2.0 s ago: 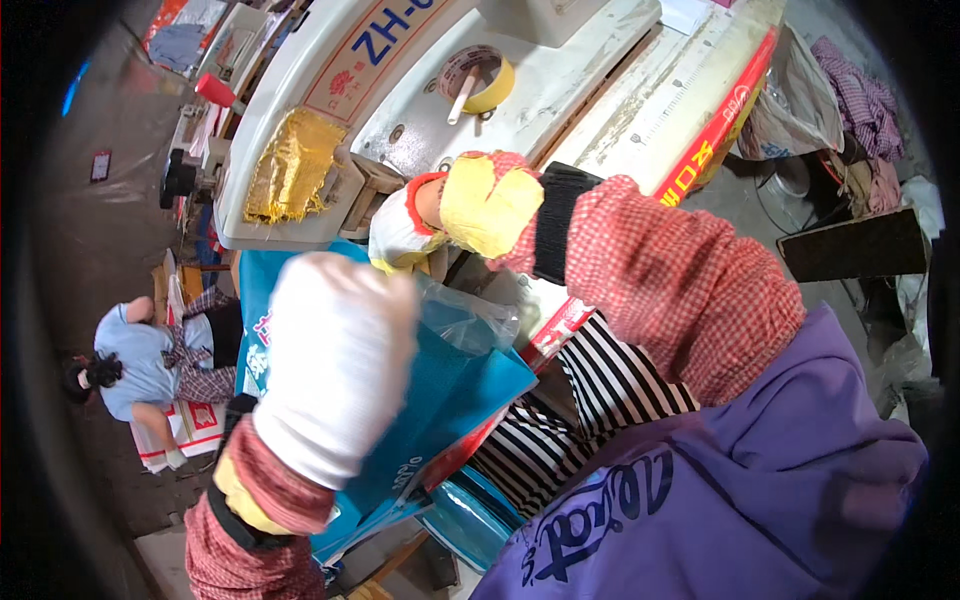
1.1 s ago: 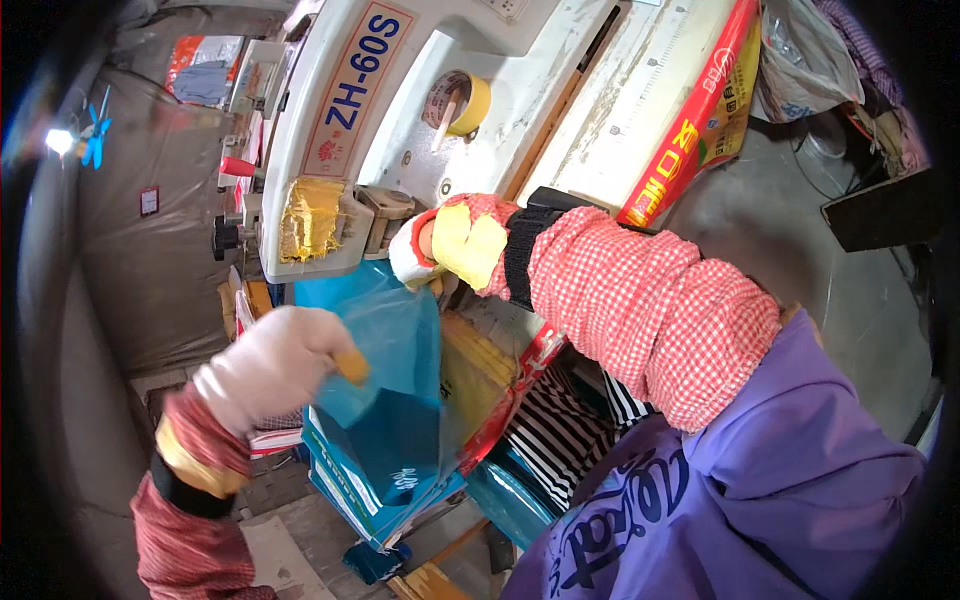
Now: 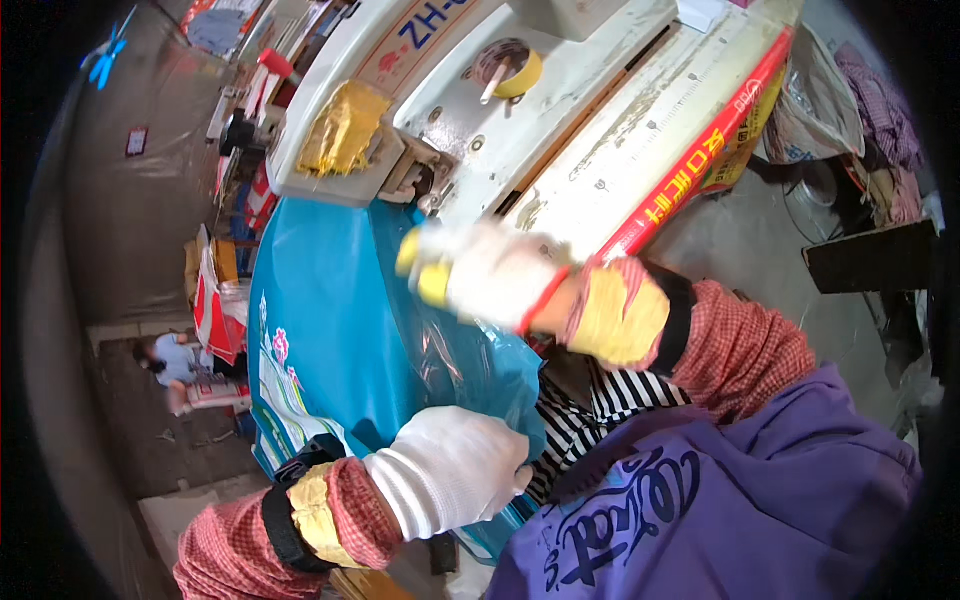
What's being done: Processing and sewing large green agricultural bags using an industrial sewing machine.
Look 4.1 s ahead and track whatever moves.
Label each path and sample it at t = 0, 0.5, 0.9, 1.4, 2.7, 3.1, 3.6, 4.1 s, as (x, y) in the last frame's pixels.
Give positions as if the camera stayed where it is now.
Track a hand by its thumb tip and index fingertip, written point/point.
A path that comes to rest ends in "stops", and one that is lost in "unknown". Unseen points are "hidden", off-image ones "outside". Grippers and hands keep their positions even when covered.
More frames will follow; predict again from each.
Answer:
teal woven fertilizer bag with clear liner: (353, 337) (362, 345) (329, 299) (309, 272) (318, 315) (313, 272) (310, 303) (271, 314)
left hand: (526, 474)/(493, 464) (527, 523)/(511, 516) (357, 433)/(333, 425) (362, 408)/(338, 397) (508, 404)/(504, 397) (369, 375)/(370, 367) (479, 324)/(477, 328) (327, 405)/(322, 405)
right hand: (424, 299)/(419, 274) (462, 282)/(464, 263) (451, 293)/(456, 276) (435, 325)/(429, 321) (473, 245)/(480, 252) (490, 263)/(497, 272) (443, 256)/(448, 246) (410, 273)/(393, 250)

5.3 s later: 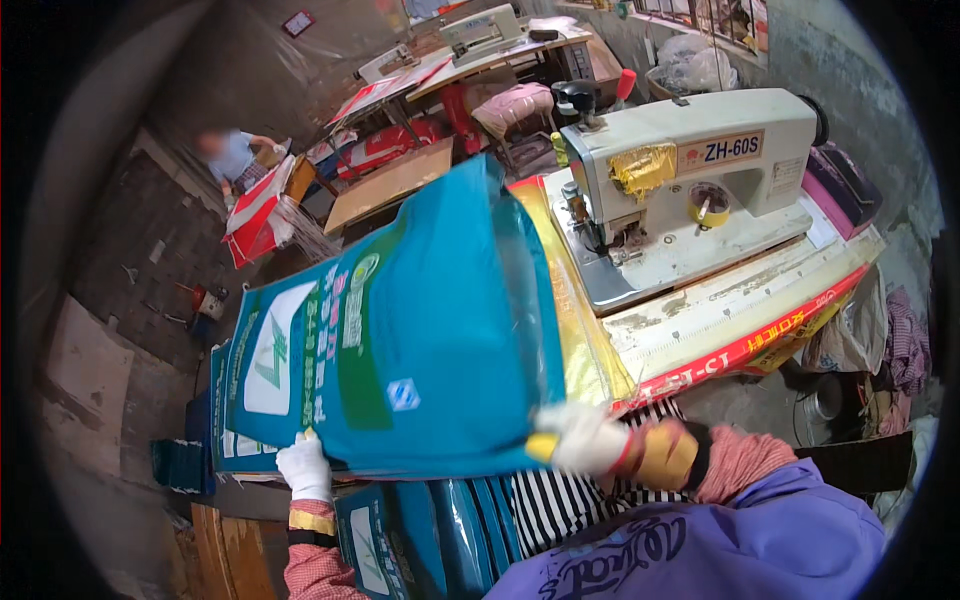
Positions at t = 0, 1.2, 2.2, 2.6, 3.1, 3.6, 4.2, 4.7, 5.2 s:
teal woven fertilizer bag with clear liner: (390, 337) (459, 411) (433, 410) (415, 428) (328, 573) (413, 568) (406, 557) (417, 564) (417, 564)
teal woven fertilizer bag with clear liner: (247, 447) (247, 447) (247, 447) (247, 447) (247, 447) (247, 447) (247, 447) (247, 447) (344, 361)
left hand: (306, 443)/(306, 440) (485, 292)/(481, 290) (347, 520)/(336, 505) (445, 554)/(453, 534) outside outside outside (425, 478)/(420, 480) (423, 389)/(423, 387)
right hand: (535, 459)/(531, 435) (616, 365)/(629, 355) (601, 388)/(590, 370) (571, 332)/(561, 311) (409, 409)/(403, 395) (470, 497)/(472, 492) (458, 458)/(457, 446) outside (449, 524)/(438, 508)

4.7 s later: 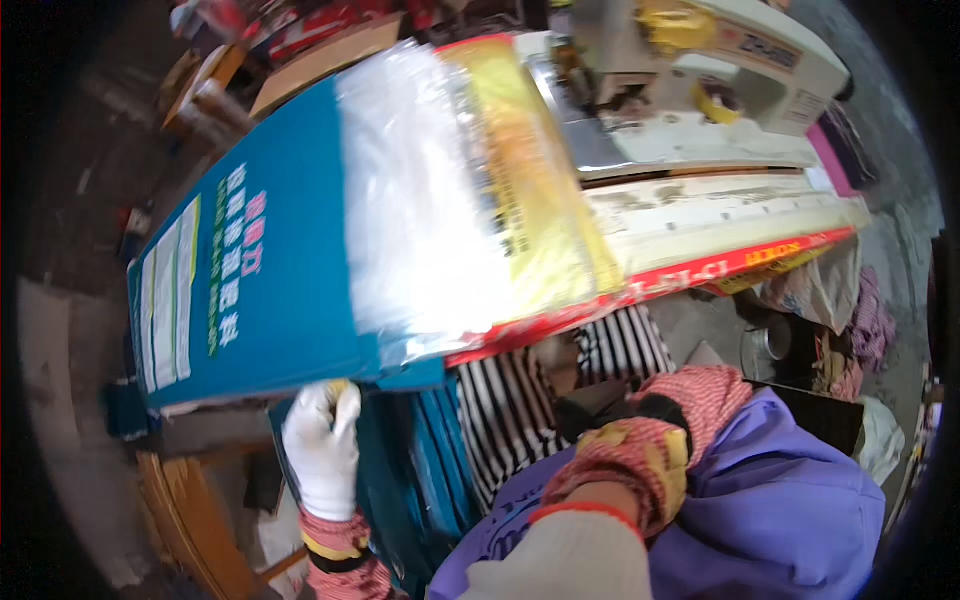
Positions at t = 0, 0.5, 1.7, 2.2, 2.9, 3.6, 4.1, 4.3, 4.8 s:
teal woven fertilizer bag with clear liner: (262, 262) (254, 251) (271, 256) (255, 304) (282, 350) (262, 246) (333, 260) (354, 265) (326, 269)
left hand: (354, 395)/(348, 397) (347, 272)/(347, 269) (146, 306)/(157, 296) (105, 467)/(90, 444) (366, 97)/(383, 44) outside outside outside outside
right hand: outside (399, 488)/(378, 461) (405, 249)/(430, 249) (357, 122)/(348, 135) (310, 254)/(303, 235) (403, 362)/(416, 363) (608, 235)/(623, 197) (592, 217)/(603, 162) (523, 218)/(529, 214)

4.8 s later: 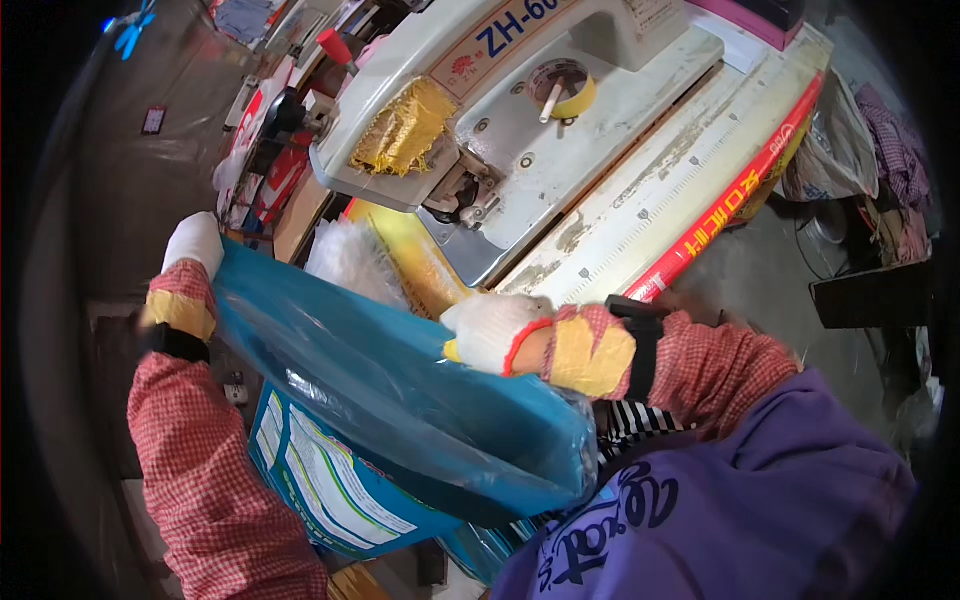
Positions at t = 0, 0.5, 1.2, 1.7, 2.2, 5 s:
teal woven fertilizer bag with clear liner: (382, 405) (481, 384) (469, 397) (385, 330) (376, 297) (391, 326)
left hand: (210, 232)/(212, 230) (404, 222)/(410, 208) (438, 249)/(447, 239) (304, 159)/(304, 145) (451, 443)/(469, 443) (563, 504)/(556, 490)
right hand: (449, 351)/(463, 333) (608, 374)/(602, 371) (628, 424)/(624, 381) (453, 343)/(456, 337) (461, 257)/(461, 245) (461, 338)/(443, 325)

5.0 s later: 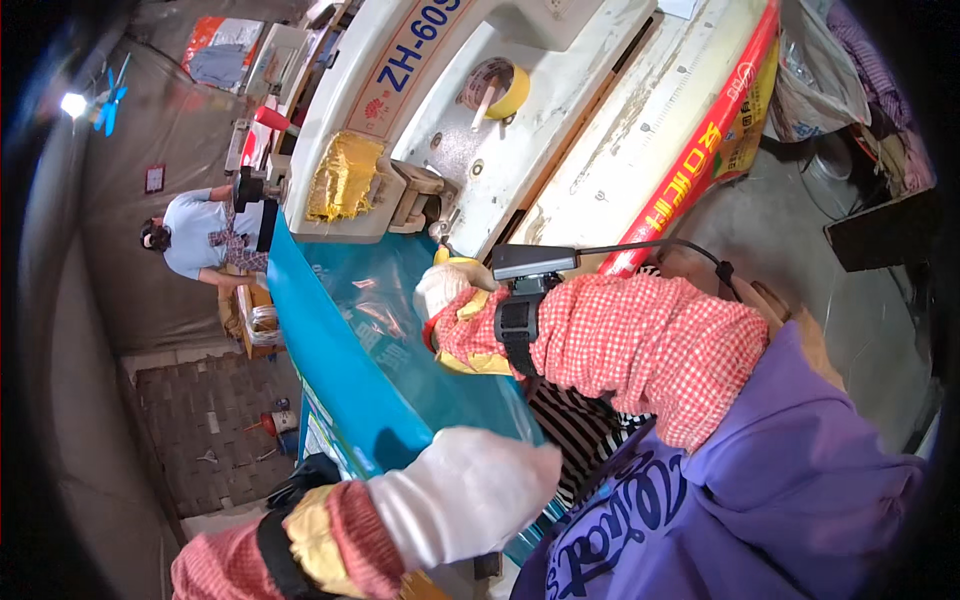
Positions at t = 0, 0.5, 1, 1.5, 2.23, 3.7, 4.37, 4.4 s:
teal woven fertilizer bag with clear liner: (375, 352) (345, 332) (302, 313) (263, 391) (172, 437) (345, 469) (348, 489) (347, 494)
left hand: (523, 496)/(514, 483) (344, 387)/(335, 375) (438, 305)/(437, 307) (246, 511)/(231, 499) (178, 470)/(153, 457) (520, 523)/(508, 527) (483, 543)/(481, 528) (470, 542)/(465, 530)
right hand: (455, 346)/(437, 337) (455, 281)/(464, 276) (435, 285)/(429, 270) (370, 317)/(362, 306) (341, 189)/(363, 152) (433, 352)/(427, 350) (423, 359)/(414, 337) (422, 364)/(414, 343)

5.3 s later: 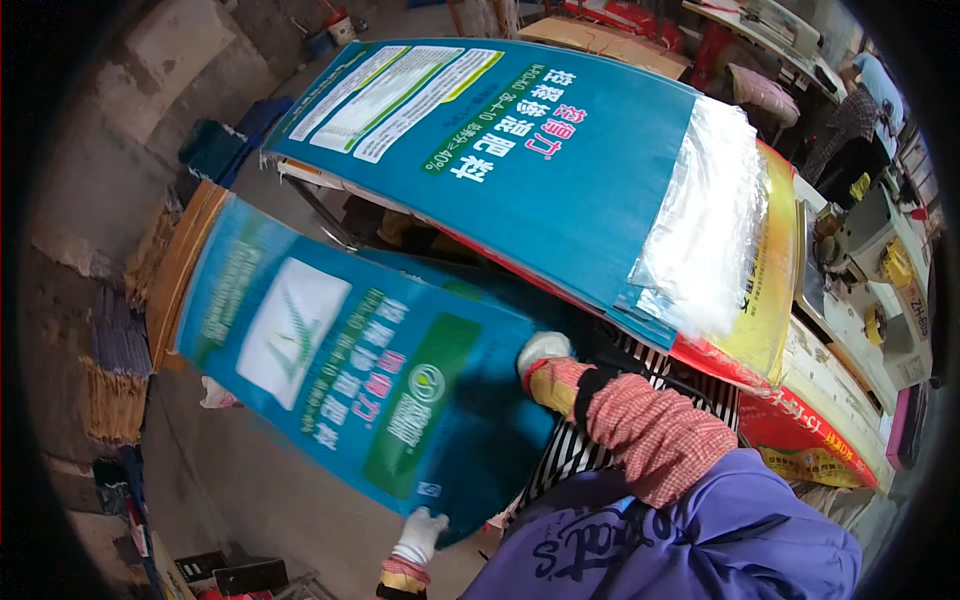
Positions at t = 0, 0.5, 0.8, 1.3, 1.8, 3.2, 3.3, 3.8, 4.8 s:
teal woven fertilizer bag with clear liner: (367, 367) (422, 372) (433, 368) (611, 385) (611, 385) (611, 385) (611, 385) hidden hidden
teal woven fertilizer bag with clear liner: (510, 142) (510, 142) (510, 142) (510, 142) (514, 132) (550, 141) (522, 172) (511, 163) (555, 133)
left hand: (441, 513)/(435, 512) (392, 472)/(387, 474) (429, 475)/(416, 480) (647, 243)/(631, 225) (634, 209)/(627, 209) (603, 90)/(592, 90) (565, 35)/(552, 39) (703, 252)/(720, 240) (766, 3)/outside
right hand: (521, 358)/(526, 355) (529, 298)/(540, 288) (549, 329)/(557, 318) (640, 376)/(630, 373) (677, 159)/(665, 178) (707, 346)/(691, 350) (681, 150)/(663, 147) (657, 118)/(636, 122) (551, 324)/(555, 305)

